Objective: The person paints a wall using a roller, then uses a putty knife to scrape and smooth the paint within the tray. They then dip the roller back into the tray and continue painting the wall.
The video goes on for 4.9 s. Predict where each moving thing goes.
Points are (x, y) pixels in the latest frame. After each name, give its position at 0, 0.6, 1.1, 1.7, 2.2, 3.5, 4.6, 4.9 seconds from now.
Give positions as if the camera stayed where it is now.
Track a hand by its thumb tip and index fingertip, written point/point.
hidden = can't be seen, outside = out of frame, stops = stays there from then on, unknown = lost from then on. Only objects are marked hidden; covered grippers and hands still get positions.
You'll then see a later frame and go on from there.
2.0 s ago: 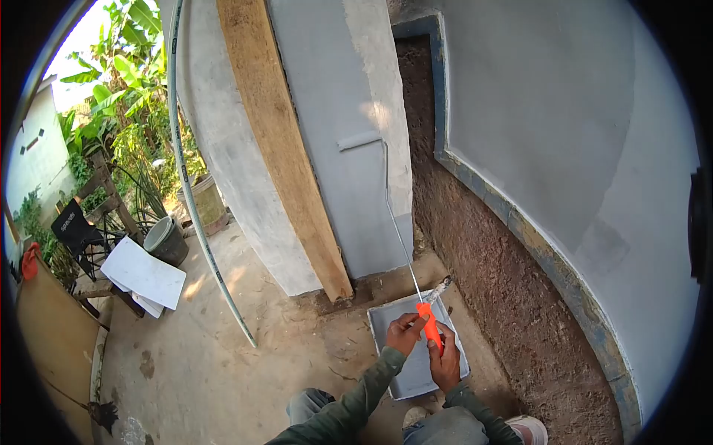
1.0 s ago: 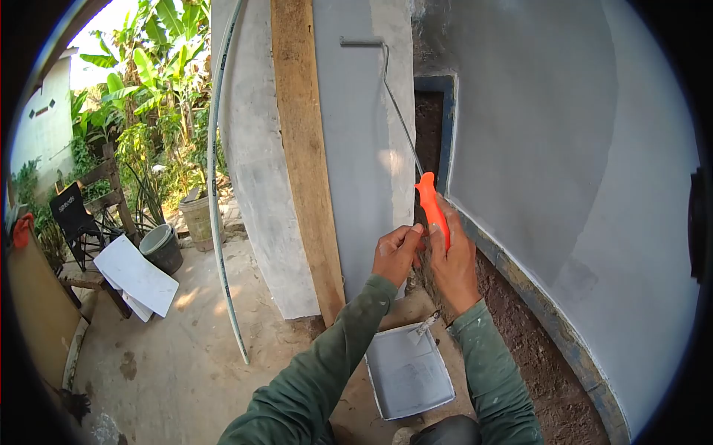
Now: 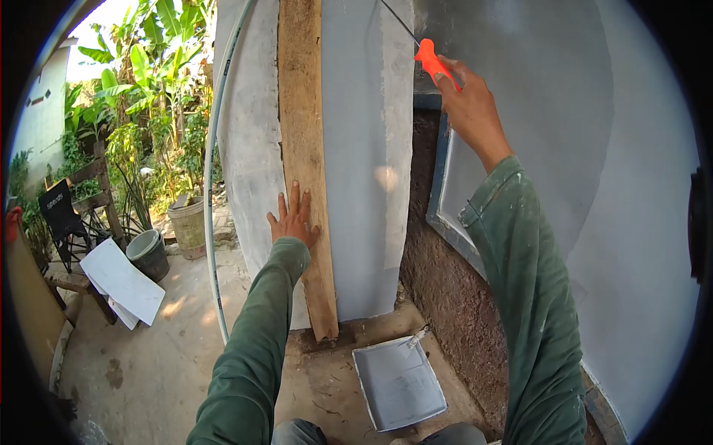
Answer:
paint roller with orange handle: (426, 51) (420, 55) (411, 34) (418, 155) (412, 252) (399, 375) (407, 326) (402, 318)
right hand: (442, 77)/(441, 65) (436, 82)/(437, 70) (424, 59)/(426, 49) (430, 196)/(436, 165) (419, 292)/(426, 262) (401, 396)/(409, 380) (409, 353)/(418, 334) (404, 344)/(412, 324)

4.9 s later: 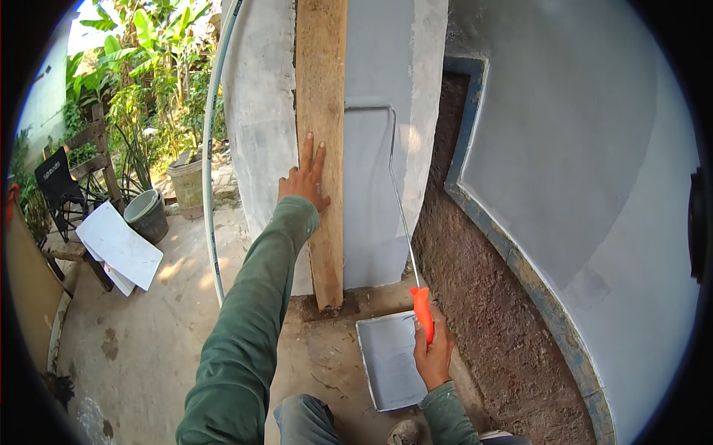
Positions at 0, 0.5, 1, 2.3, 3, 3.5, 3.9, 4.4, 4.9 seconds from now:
paint roller with orange handle: (420, 295) (426, 200) (431, 59) (425, 178) (409, 308) (400, 353) (405, 382) (405, 375) (423, 355)
right hand: (421, 324)/(431, 303) (426, 239)/(441, 208) (437, 94)/(448, 69) (425, 218)/(439, 186) (405, 336)/(417, 315) (399, 376)/(409, 360) (406, 404)/(414, 387) (409, 398)/(415, 381) (427, 382)/(435, 362)

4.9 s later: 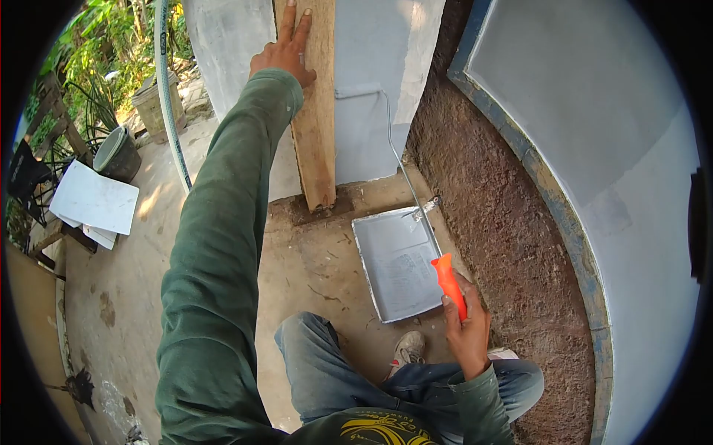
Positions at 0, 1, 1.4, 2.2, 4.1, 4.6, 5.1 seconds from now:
paint roller with orange handle: (442, 264) (425, 271) (448, 204) (555, 217) hidden hidden (519, 375)
right hand: (449, 297)/(456, 273) (429, 300)/(435, 278) (450, 246)/(461, 217) (561, 256)/(566, 228) unknown

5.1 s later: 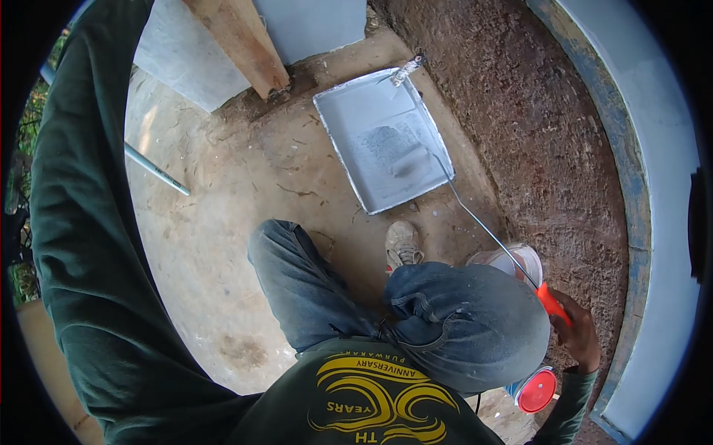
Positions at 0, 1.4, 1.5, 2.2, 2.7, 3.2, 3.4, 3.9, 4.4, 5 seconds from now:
paint roller with orange handle: (543, 293) (470, 136) (465, 132) (480, 102) (450, 129) (452, 137) (459, 128) (459, 114) (461, 71) (459, 83)
right hand: (553, 321)/(553, 297) (477, 155)/(485, 158) (474, 151)/(481, 153) (489, 122)/(491, 125) (454, 150)/(460, 148) (458, 155)/(463, 155) (463, 145)/(468, 147) (463, 134)/(470, 132) (464, 92)/(472, 94) (462, 104)/(469, 106)

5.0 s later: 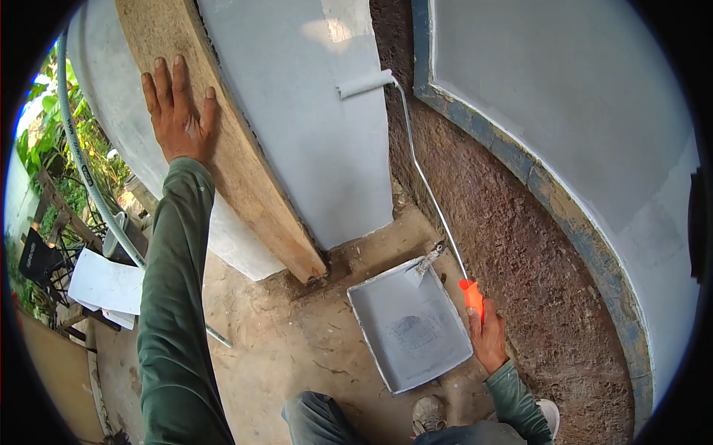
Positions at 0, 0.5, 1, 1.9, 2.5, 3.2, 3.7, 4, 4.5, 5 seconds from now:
paint roller with orange handle: (469, 288) (483, 225) (471, 234) (475, 181) (476, 69) (475, 241) (482, 221) (484, 98) hidden hidden
right hand: (470, 309)/(478, 307) (487, 254)/(494, 252) (469, 265)/(477, 263) (477, 212)/(483, 209) (485, 97)/(489, 117) (475, 272)/(482, 270) (487, 267)/(492, 244) (504, 154)/(506, 112) outside unknown

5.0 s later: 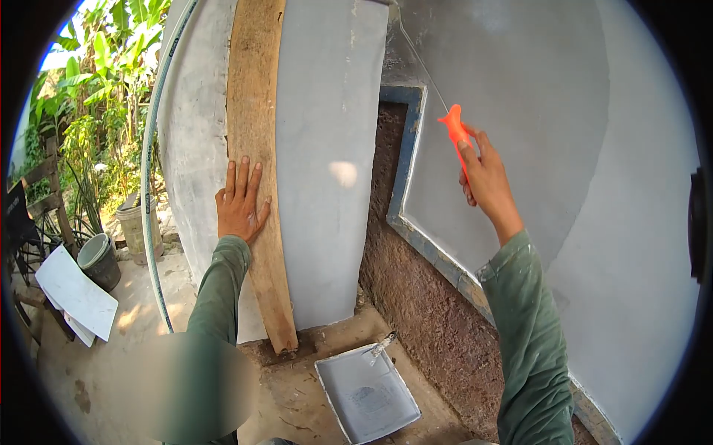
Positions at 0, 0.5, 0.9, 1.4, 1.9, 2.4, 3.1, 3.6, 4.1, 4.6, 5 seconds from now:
paint roller with orange handle: (451, 118) (456, 48) (461, 93) (451, 25) (452, 52) (456, 91) (445, 52) (444, 49) (438, 195) (427, 287) (425, 330)
left hand: (263, 198)/(258, 163) (263, 203)/(258, 164) (262, 204)/(258, 165) (258, 211)/(258, 165) (260, 216)/(258, 165) stops
right hand: (461, 141)/(461, 130) (469, 63)/(466, 59) (473, 114)/(470, 105) (464, 35)/(462, 34) (466, 70)/(464, 64) (470, 115)/(467, 105) (457, 73)/(458, 65) (455, 69)/(456, 60) (447, 225)/(451, 201) (434, 315)/(441, 289) (431, 352)/(437, 329)

